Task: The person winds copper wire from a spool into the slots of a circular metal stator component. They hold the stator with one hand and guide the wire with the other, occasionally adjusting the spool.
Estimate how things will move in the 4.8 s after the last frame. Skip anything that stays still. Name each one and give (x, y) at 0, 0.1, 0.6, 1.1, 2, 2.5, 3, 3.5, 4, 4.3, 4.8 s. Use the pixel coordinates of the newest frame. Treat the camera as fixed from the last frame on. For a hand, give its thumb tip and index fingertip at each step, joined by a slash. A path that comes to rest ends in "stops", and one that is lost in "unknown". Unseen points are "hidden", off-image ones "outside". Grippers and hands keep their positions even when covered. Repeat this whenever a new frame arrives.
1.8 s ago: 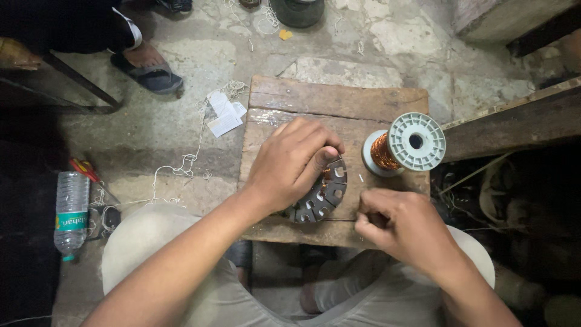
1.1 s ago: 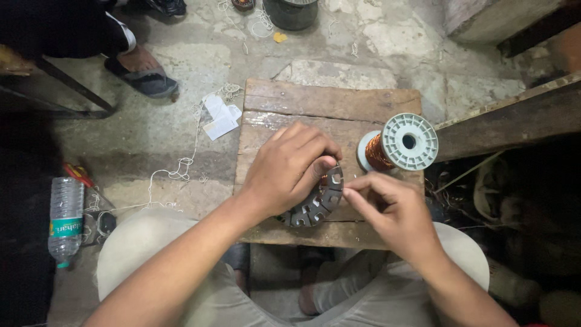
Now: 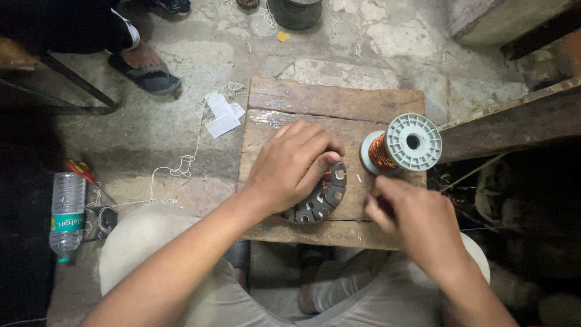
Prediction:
left hand: (340, 158)/(332, 150) (340, 158)/(333, 149) (341, 159)/(333, 152) (341, 159)/(333, 150) (339, 159)/(333, 150) (339, 158)/(333, 150) (325, 148)/(333, 145) (323, 151)/(332, 148) (332, 150)/(332, 148) (326, 151)/(334, 148) (323, 150)/(334, 147)
right hand: (364, 204)/(374, 195) (361, 209)/(368, 193) (354, 190)/(351, 187) (352, 204)/(355, 202) (347, 203)/(349, 195) (351, 220)/(351, 213) (368, 201)/(376, 188) (348, 194)/(347, 188) (356, 193)/(359, 190) (349, 226)/(356, 221) (352, 210)/(359, 187)

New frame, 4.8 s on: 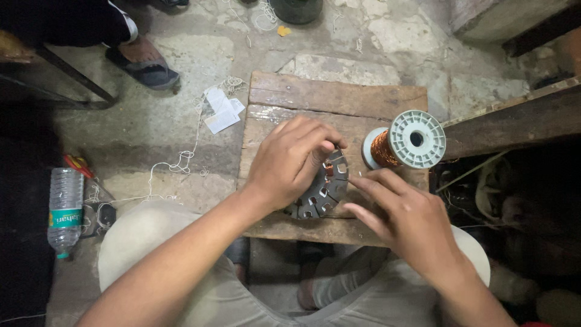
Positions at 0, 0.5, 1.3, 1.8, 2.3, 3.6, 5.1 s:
left hand: (326, 146)/(337, 143) (324, 149)/(334, 144) (327, 145)/(335, 143) (331, 148)/(336, 144) (333, 148)/(335, 144) (332, 147)/(335, 144) (318, 124)/(322, 126)
right hand: (354, 208)/(361, 184) (352, 188)/(355, 180) (361, 194)/(372, 189) (351, 189)/(353, 180) (356, 182)/(360, 179) (355, 184)/(354, 178) (343, 195)/(343, 175)

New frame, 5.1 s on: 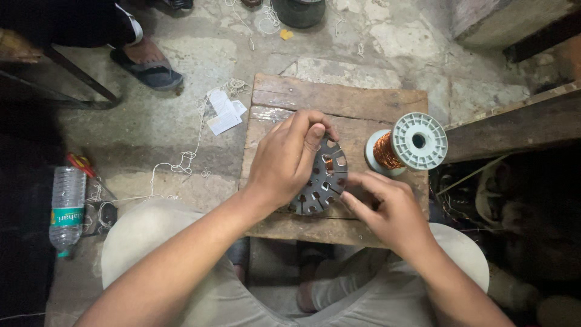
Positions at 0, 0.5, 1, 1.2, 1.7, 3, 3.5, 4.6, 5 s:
right hand: (344, 196)/(344, 176) (360, 177)/(361, 173) (364, 209)/(371, 203) (365, 214)/(368, 205) (364, 224)/(370, 213) (357, 208)/(354, 177) (364, 180)/(365, 177) (360, 229)/(362, 219) (365, 198)/(374, 181)

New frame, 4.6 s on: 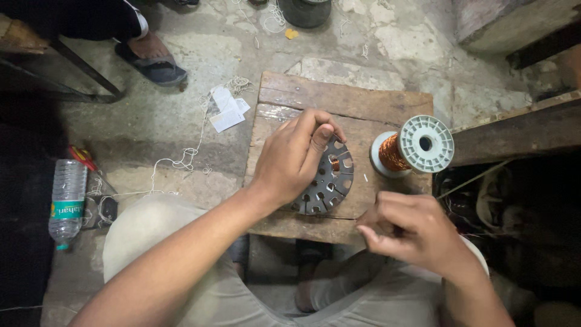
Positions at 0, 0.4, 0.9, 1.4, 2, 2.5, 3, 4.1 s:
left hand: (330, 127)/(330, 130) (331, 127)/(332, 130) (331, 129)/(333, 131) (333, 130)/(332, 133) (333, 130)/(333, 131) (336, 130)/(334, 132) (335, 131)/(335, 132) (338, 139)/(331, 133)
right hand: (365, 230)/(367, 221) (370, 199)/(379, 183) (358, 190)/(359, 184) (354, 213)/(352, 201) (361, 205)/(361, 184) (368, 184)/(366, 173) (369, 218)/(365, 211) (392, 197)/(397, 188)

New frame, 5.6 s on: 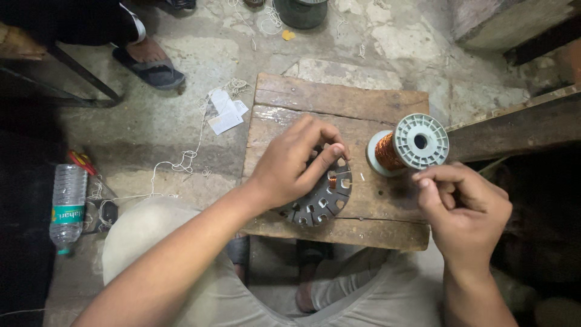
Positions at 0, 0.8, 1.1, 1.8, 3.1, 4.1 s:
round slotted metal stator: (316, 189) (314, 194) (315, 193) (316, 193) (314, 177) (314, 177)
grey spool of copper wire: (407, 147) (407, 147) (407, 147) (407, 147) (407, 147) (346, 88)
left hand: (339, 149)/(336, 147) (342, 159)/(340, 156) (344, 159)/(342, 158) (348, 163)/(347, 156) (398, 176)/(431, 88) (348, 106)/(312, 51)
right hand: (423, 179)/(422, 173) (424, 170)/(425, 166) (429, 174)/(428, 173) (439, 184)/(441, 182) (338, 302)/(339, 289) (362, 174)/(360, 177)

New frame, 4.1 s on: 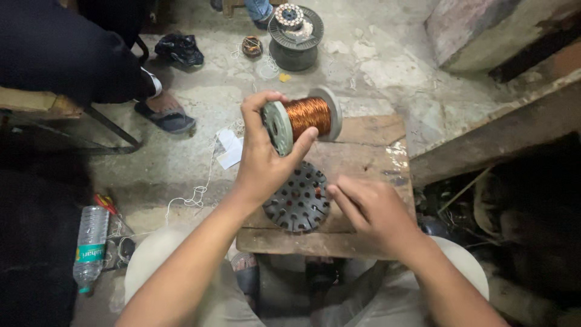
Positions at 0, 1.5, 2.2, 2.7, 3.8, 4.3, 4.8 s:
grey spool of copper wire: (304, 120) (358, 181) (228, 97) (339, 193) (238, 98) (335, 202) (322, 163)
left hand: (313, 134)/(276, 95) (334, 178)/(336, 131) (203, 116)/(182, 84) (350, 216)/(352, 157) (220, 86)/(202, 70) (349, 204)/(353, 163) (340, 185)/(315, 126)
right hand: (335, 191)/(336, 193) (349, 176)/(340, 167) (329, 205)/(324, 225) (406, 201)/(396, 201) (326, 252)/(329, 264) (456, 153)/(440, 165) (351, 232)/(340, 235)

